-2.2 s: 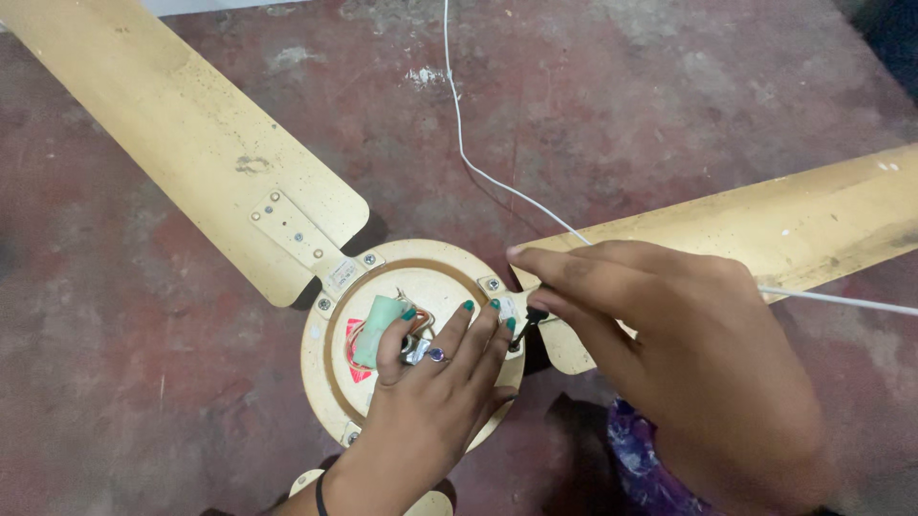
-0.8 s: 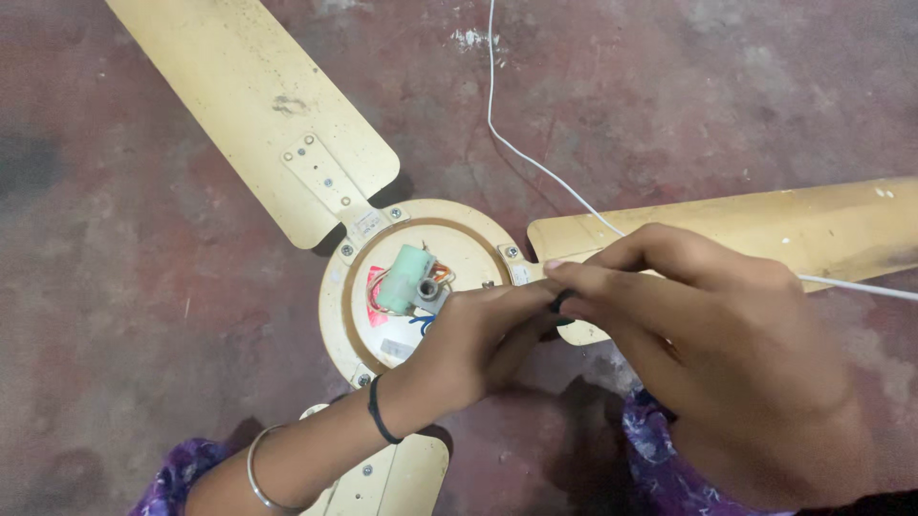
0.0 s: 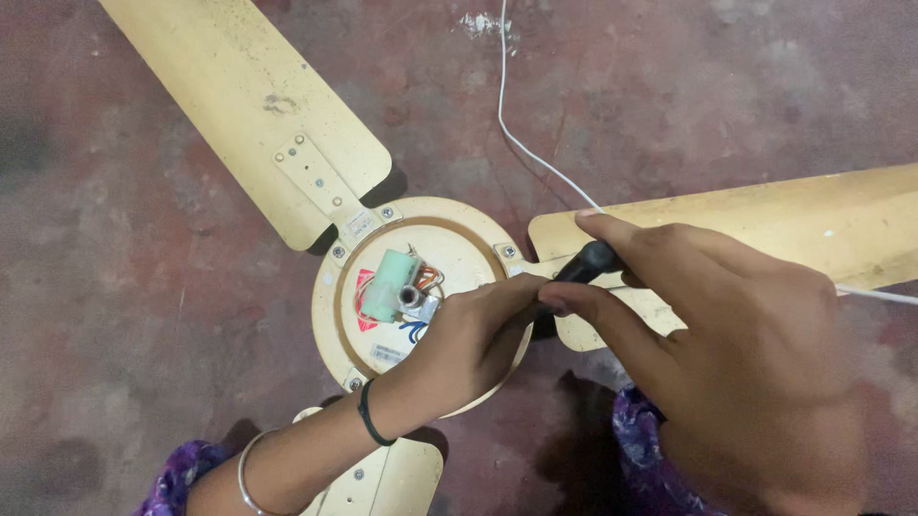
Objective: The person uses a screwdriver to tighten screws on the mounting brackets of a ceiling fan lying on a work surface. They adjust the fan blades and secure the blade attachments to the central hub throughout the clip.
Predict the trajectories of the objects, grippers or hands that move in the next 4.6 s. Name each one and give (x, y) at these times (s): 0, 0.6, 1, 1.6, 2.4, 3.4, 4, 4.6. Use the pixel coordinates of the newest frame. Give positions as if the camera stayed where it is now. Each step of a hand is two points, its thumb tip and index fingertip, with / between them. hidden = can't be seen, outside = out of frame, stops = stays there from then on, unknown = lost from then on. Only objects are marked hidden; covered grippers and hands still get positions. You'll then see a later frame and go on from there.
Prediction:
black-handled screwdriver: (585, 267) (575, 321) (576, 285) (554, 309) (571, 299) (572, 310) (596, 299) (586, 303)
left hand: (523, 317)/(561, 295) (536, 343)/(561, 312) (532, 330)/(545, 316) (532, 333)/(550, 318) (531, 338)/(566, 305) (538, 338)/(574, 293) (521, 340)/(564, 294) (527, 343)/(565, 307)
right hand: (585, 299)/(601, 221) (642, 344)/(536, 292) (599, 343)/(568, 249) (649, 301)/(581, 297) (603, 337)/(552, 274) (614, 330)/(566, 283) (647, 350)/(606, 265) (660, 356)/(569, 262)

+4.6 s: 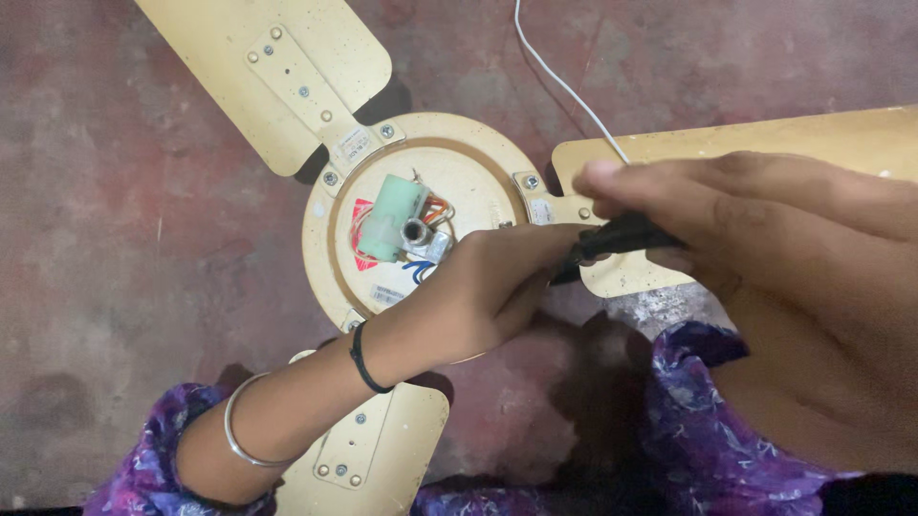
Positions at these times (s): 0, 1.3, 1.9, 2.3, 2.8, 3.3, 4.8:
black-handled screwdriver: (617, 238) (603, 255) (648, 252) (633, 229) (635, 258) (651, 231) (650, 236)
left hand: (538, 283)/(585, 243) (551, 299)/(596, 247) (546, 286)/(606, 219) (531, 287)/(600, 212) (551, 298)/(612, 224) (531, 291)/(600, 220) (557, 289)/(604, 214)
right hand: (709, 303)/(610, 180) (645, 275)/(593, 212) (691, 345)/(637, 271) (667, 297)/(652, 210) (651, 334)/(632, 322) (679, 277)/(675, 172) (702, 351)/(668, 249)

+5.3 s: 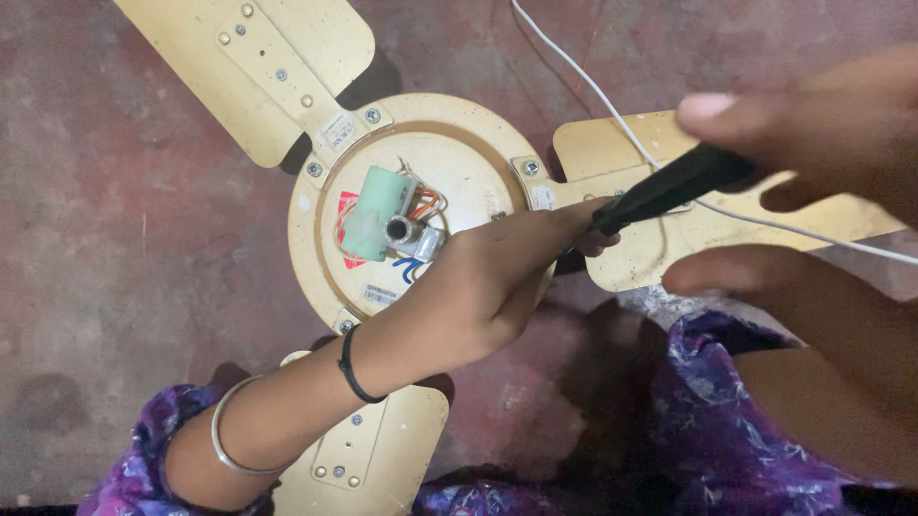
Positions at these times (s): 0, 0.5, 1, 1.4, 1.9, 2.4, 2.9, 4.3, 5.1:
black-handled screwdriver: (657, 192) (641, 235) (644, 242) (640, 251) (638, 234) (648, 234) (691, 261) (748, 255) (725, 226)
left hand: (529, 265)/(596, 201) (533, 278)/(597, 215) (531, 285)/(601, 218) (526, 280)/(596, 219) (540, 275)/(606, 217) (536, 278)/(603, 219) (527, 277)/(608, 221) (590, 287)/(656, 253) (565, 274)/(618, 232)
right hand: (689, 266)/(691, 128) (690, 263)/(677, 185) (677, 308)/(662, 214) (668, 294)/(629, 279) (730, 308)/(686, 226) (704, 325)/(674, 238) (743, 316)/(733, 266) (686, 207)/(673, 127) (739, 218)/(735, 182)

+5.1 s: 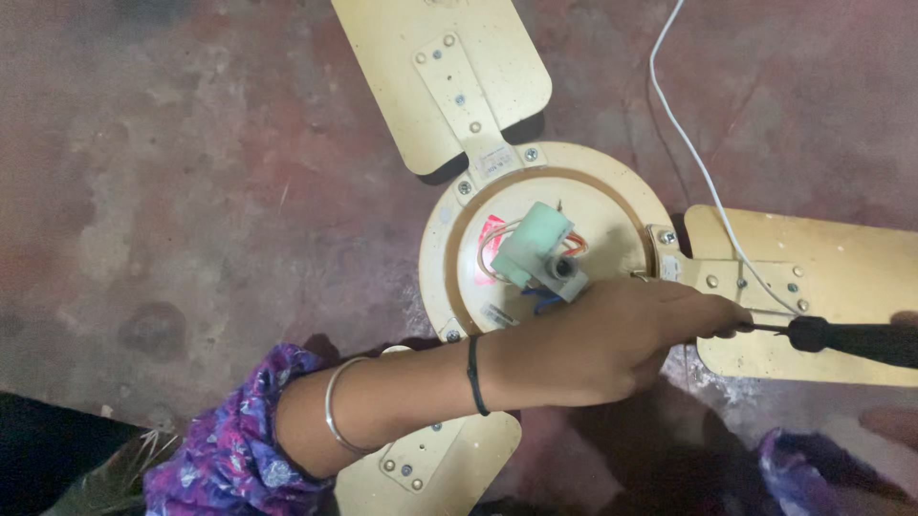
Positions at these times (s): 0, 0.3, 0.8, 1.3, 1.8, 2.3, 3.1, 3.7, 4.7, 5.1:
black-handled screwdriver: (835, 337) (796, 339) (820, 370) (807, 351) (839, 368) (769, 371) (773, 387) (807, 368) (800, 378) (763, 398)
left hand: (668, 340)/(738, 316) (640, 345)/(728, 316) (640, 365)/(759, 318) (637, 360)/(754, 318) (633, 365)/(741, 312) (650, 362)/(751, 321) (656, 365)/(748, 329) (650, 354)/(739, 327) (663, 363)/(736, 303) (648, 368)/(695, 298)
right hand: (839, 331)/(841, 294) (822, 374)/(819, 339) (839, 364)/(832, 340) (800, 389)/(797, 354) (877, 414)/(896, 379) (791, 402)/(808, 354) (777, 454)/(792, 416) (814, 426)/(828, 392) (842, 408)/(850, 388) (806, 423)/(815, 399)

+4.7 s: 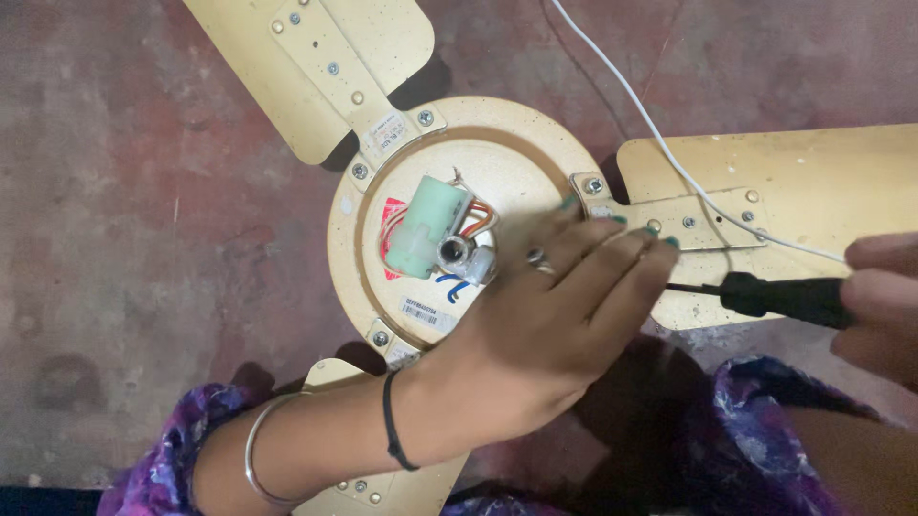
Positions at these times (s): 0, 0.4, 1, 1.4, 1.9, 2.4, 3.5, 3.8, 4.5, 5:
black-handled screwdriver: (767, 297) (729, 328) (689, 302) (682, 308) (785, 266) hidden (758, 380) (758, 332) (816, 293) hidden
left hand: (596, 329)/(659, 251) (583, 337)/(616, 252) (613, 317)/(629, 269) (586, 330)/(635, 271) (606, 305)/(625, 272) (623, 302)/(649, 269) (614, 348)/(633, 339) (616, 329)/(642, 297) (627, 317)/(666, 277) (609, 326)/(657, 276)
right hand: (810, 320)/(817, 298) (773, 347)/(781, 319) (707, 365)/(705, 320) (707, 320)/(701, 261) (838, 288)/(782, 110) (687, 221)/(821, 230) (774, 421)/(733, 325) (752, 377)/(777, 309) (773, 341)/(851, 292) outside

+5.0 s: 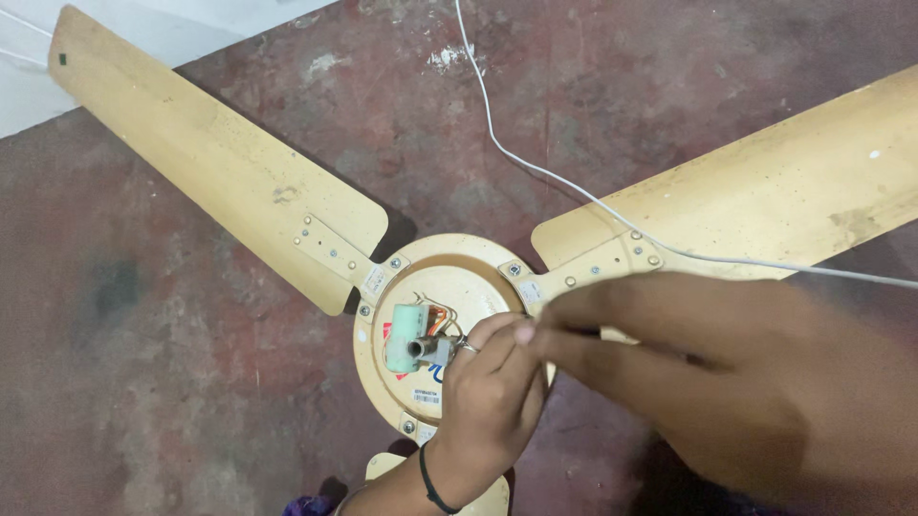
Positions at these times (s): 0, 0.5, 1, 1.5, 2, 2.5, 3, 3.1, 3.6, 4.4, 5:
black-handled screwdriver: hidden hidden hidden (546, 230) (536, 235) (533, 231) (510, 232) (514, 229) (520, 233) (528, 239) (517, 247)
left hand: (538, 362)/(550, 317) (546, 354)/(544, 339) (548, 348)/(546, 327) (545, 351)/(551, 323) (545, 351)/(551, 323) (543, 354)/(551, 323) (545, 355)/(550, 325) (542, 356)/(550, 324) (548, 361)/(553, 333) (456, 296)/(457, 258) (531, 297)/(521, 242)
right hand: (587, 379)/(540, 312) (559, 363)/(535, 311) (566, 305)/(550, 272) (560, 196)/(560, 178) (550, 206)/(548, 184) (537, 192)/(545, 176) (512, 213)/(489, 181) (527, 207)/(494, 180) (498, 284)/(445, 249) (512, 232)/(519, 191) (488, 225)/(462, 186)

